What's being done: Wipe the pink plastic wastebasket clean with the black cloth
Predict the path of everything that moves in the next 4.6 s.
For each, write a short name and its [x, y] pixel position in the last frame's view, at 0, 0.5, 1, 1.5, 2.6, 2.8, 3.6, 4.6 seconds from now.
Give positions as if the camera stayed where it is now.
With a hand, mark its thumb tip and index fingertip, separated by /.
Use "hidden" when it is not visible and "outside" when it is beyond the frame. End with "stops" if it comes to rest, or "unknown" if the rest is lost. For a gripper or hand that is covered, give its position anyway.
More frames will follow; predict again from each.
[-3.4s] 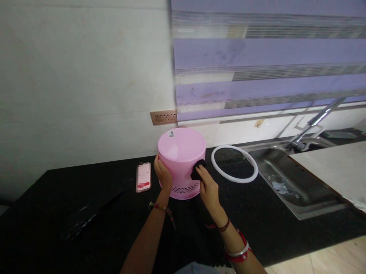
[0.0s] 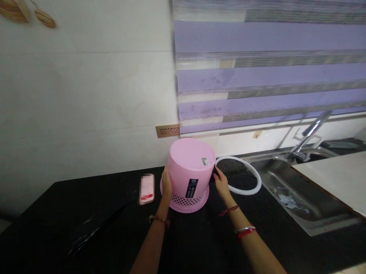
pink plastic wastebasket: [189, 174] [202, 193] [201, 196] [202, 197] [194, 184] [192, 180] [190, 172] [210, 181]
black cloth: [214, 172] [258, 206] [224, 184] [224, 186] [249, 188] [240, 190] [217, 182] [228, 217]
left hand: [167, 168]/[168, 162] [208, 186]/[210, 174] [199, 192]/[202, 180] [169, 174]/[173, 170] [193, 207]/[196, 185] [208, 214]/[216, 203] [187, 200]/[197, 198] [178, 172]/[172, 160]
right hand: [213, 173]/[212, 166] [259, 209]/[260, 202] [231, 196]/[215, 182] [233, 199]/[216, 184] [251, 190]/[248, 180] [243, 192]/[238, 185] [232, 191]/[211, 182] [238, 232]/[218, 218]

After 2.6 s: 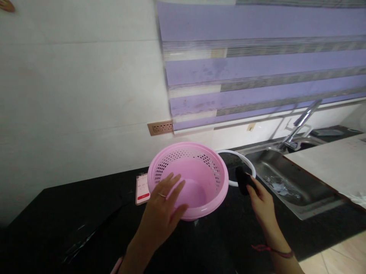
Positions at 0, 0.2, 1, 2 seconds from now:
pink plastic wastebasket: [189, 181] [187, 176] [185, 169] [205, 176]
black cloth: [244, 180] [235, 183] [212, 178] [224, 211]
left hand: [188, 205]/[191, 183] [203, 210]/[211, 198] [182, 198]/[193, 194] [172, 169]/[166, 157]
right hand: [246, 183]/[242, 172] [239, 184]/[233, 178] [227, 185]/[206, 177] [234, 225]/[214, 212]

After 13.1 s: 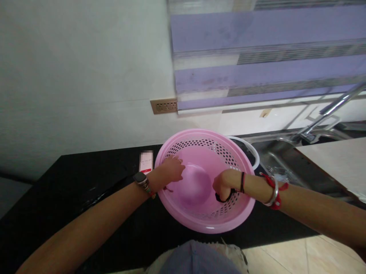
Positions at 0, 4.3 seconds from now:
pink plastic wastebasket: [204, 180] [213, 222]
black cloth: [224, 196] [199, 250]
left hand: [182, 177]/[184, 170] [183, 176]/[195, 161]
right hand: [225, 199]/[228, 199] [185, 242]/[191, 248]

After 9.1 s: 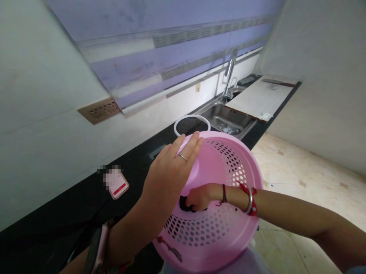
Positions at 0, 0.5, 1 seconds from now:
pink plastic wastebasket: [206, 199] [201, 202] [195, 190]
left hand: [183, 156]/[202, 139] [173, 154]/[190, 135] [168, 157]/[186, 136]

